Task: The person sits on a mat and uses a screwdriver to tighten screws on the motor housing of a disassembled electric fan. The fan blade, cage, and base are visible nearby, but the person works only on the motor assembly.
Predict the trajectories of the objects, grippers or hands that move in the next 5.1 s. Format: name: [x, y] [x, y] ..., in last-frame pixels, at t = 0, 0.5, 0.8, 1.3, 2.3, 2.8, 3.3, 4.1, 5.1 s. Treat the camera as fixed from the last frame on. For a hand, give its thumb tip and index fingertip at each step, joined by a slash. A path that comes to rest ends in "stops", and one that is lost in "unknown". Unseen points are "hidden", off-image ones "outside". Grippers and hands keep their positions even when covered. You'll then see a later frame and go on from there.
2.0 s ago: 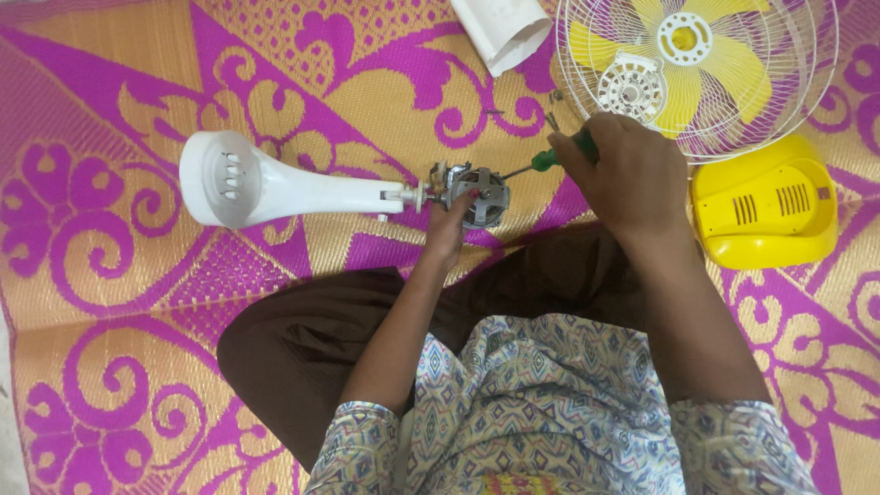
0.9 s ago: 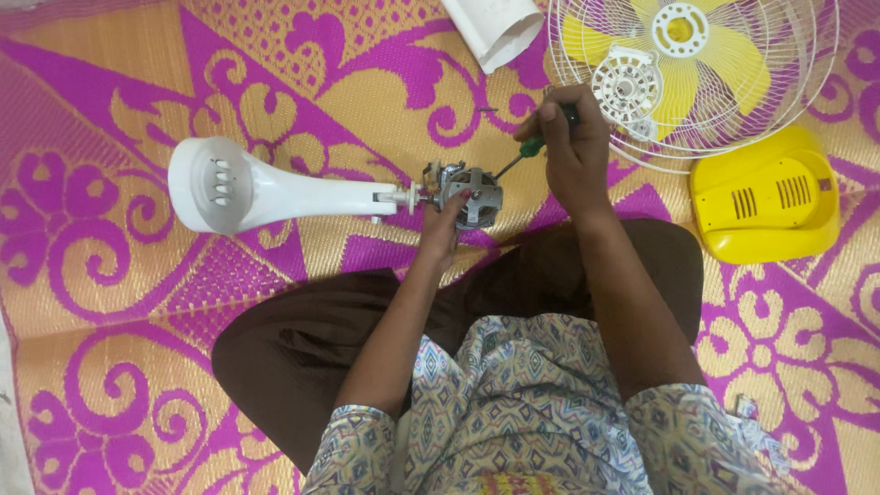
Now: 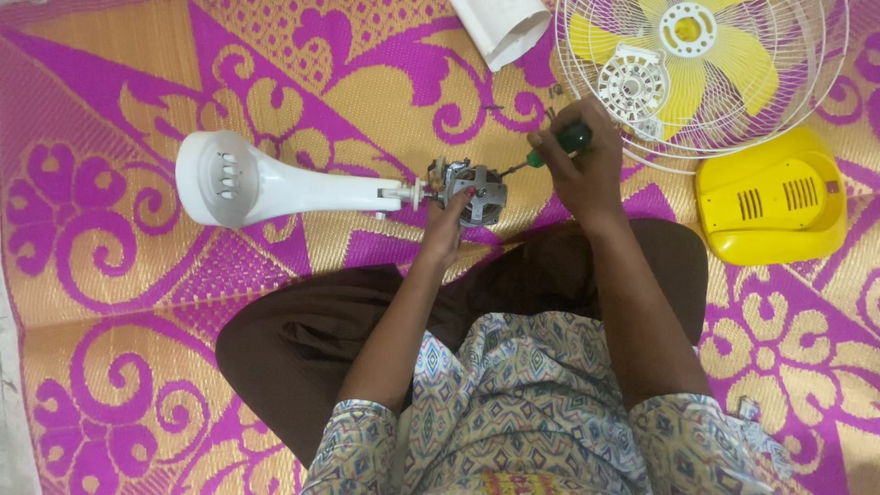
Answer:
green-handled screwdriver: [538, 158] [531, 149] [527, 146] [534, 146] [537, 150] [555, 159] [536, 156] [557, 160] [554, 154]
right hand: [534, 131]/[553, 134] [555, 126]/[545, 98] [514, 153]/[526, 122] [502, 131]/[534, 121] [508, 155]/[534, 135] [534, 151]/[550, 135] [555, 147]/[534, 132] [567, 125]/[574, 133] [549, 127]/[559, 131]

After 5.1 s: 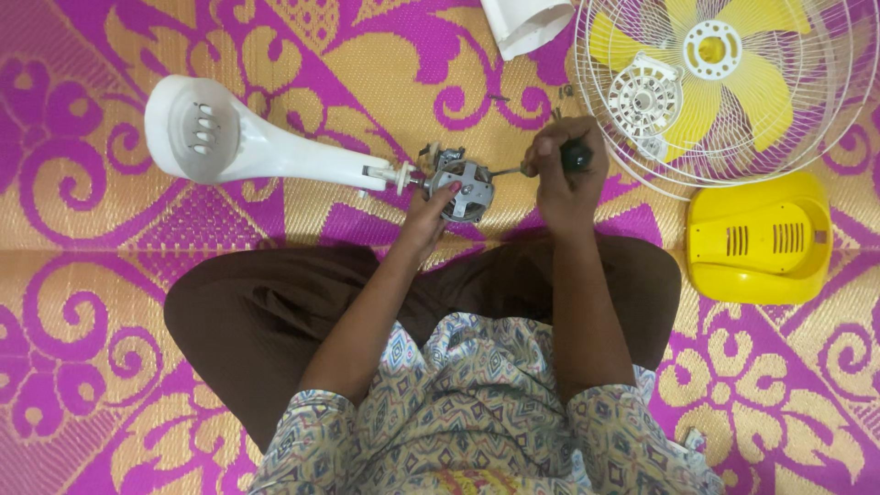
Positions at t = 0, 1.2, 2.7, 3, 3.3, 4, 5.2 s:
green-handled screwdriver: [539, 165] [530, 171] [517, 171] [512, 165] [534, 171] [518, 167] [507, 175]
right hand: [538, 137]/[548, 141] [499, 163]/[534, 154] [537, 167]/[509, 146] [510, 168]/[511, 141] [499, 164]/[548, 155] [545, 165]/[523, 132] [515, 170]/[503, 140]

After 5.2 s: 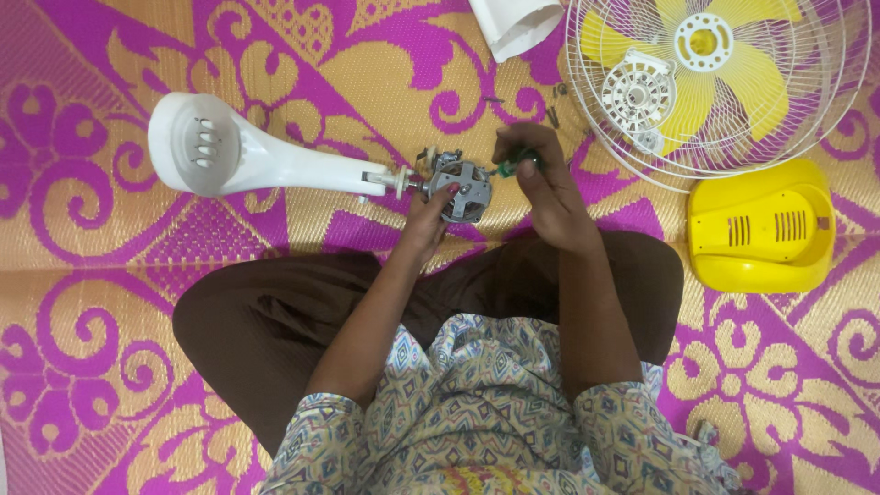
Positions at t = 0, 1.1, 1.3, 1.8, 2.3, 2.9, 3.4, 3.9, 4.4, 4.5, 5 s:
green-handled screwdriver: [507, 169] [504, 155] [501, 148] [558, 143] [591, 130] [580, 144] [571, 135] [627, 154] [613, 162] [612, 159] [606, 165]
right hand: [515, 164]/[501, 135] [505, 159]/[511, 130] [491, 149]/[509, 123] [593, 121]/[594, 112] [578, 129]/[584, 127] [560, 137]/[561, 114] [550, 111]/[552, 88] [613, 162]/[616, 147] [603, 171]/[605, 158] [602, 164]/[603, 153] [586, 149]/[585, 140]

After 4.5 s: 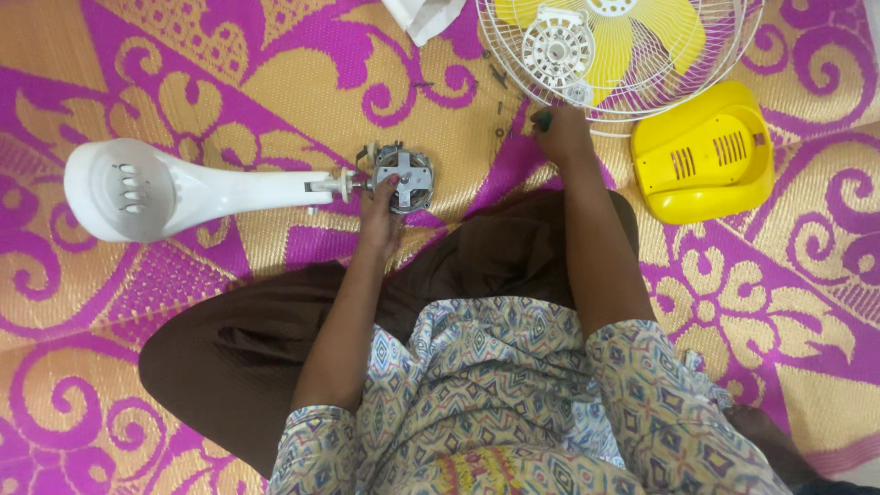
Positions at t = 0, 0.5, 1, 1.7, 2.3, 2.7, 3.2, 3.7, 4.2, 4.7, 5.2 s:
green-handled screwdriver: [543, 121] [538, 128] [515, 112] [494, 108] [469, 198] [446, 208] [440, 213] [441, 217] [441, 214] [445, 211] [457, 194]
small metal screw: hidden hidden hidden [485, 62] [433, 193] hidden hidden hidden hidden hidden hidden
right hand: [535, 128]/[534, 117] [515, 117]/[512, 108] [494, 93]/[494, 87] [483, 94]/[471, 71] [442, 192]/[443, 182] [431, 203]/[428, 195] [432, 219]/[419, 200] [426, 214]/[416, 201] [418, 214]/[420, 196] [421, 210]/[425, 195] [513, 150]/[490, 162]

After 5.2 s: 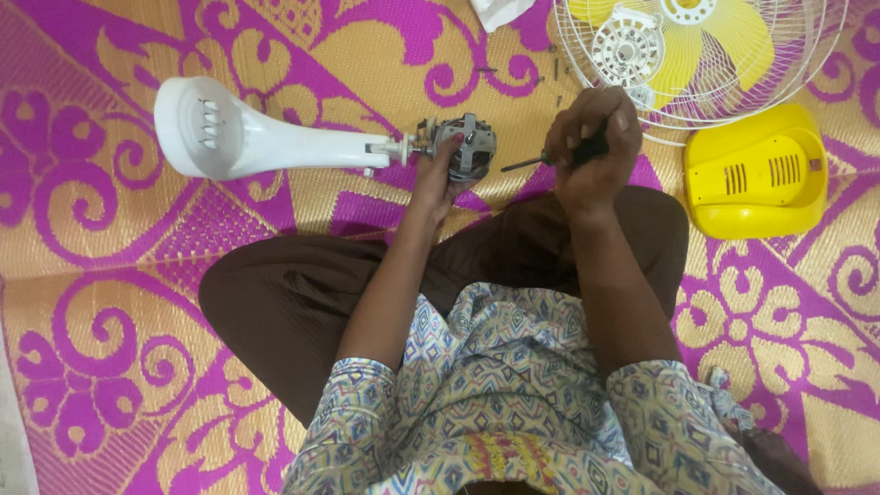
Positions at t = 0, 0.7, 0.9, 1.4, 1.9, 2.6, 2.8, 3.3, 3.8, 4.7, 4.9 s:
green-handled screwdriver: [555, 157] [535, 151] [534, 152] [538, 152] [514, 139] [533, 137] [531, 138] [510, 141] [520, 147] [523, 147] [514, 155]
right hand: [629, 116]/[594, 129] [581, 110]/[556, 131] [582, 108]/[557, 129] [602, 105]/[576, 124] [534, 121]/[528, 101] [496, 115]/[527, 115] [505, 115]/[526, 109] [514, 135]/[518, 98] [516, 131]/[537, 107] [519, 141]/[543, 91] [521, 170]/[517, 117]

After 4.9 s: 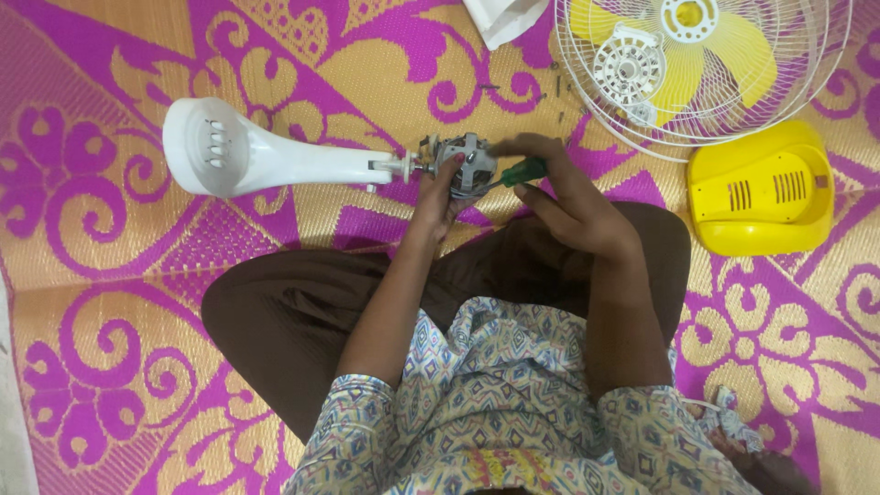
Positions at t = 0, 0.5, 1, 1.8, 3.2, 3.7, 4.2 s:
green-handled screwdriver: [512, 176] [519, 171] [518, 168] [511, 166] [523, 171] [508, 166] [506, 146]
fan motor with white stand: [331, 164] [330, 162] [333, 162] [332, 162] [327, 162] [326, 163] [323, 147]
left hand: [458, 157]/[471, 158] [459, 155]/[471, 156] [461, 155]/[471, 153] [458, 155]/[471, 157] [457, 155]/[465, 157] [455, 156]/[467, 158] [451, 128]/[464, 123]
right hand: [519, 190]/[514, 140] [486, 164]/[510, 144] [529, 167]/[531, 131] [519, 174]/[517, 124] [517, 160]/[528, 153] [543, 149]/[512, 128] [511, 141]/[517, 100]

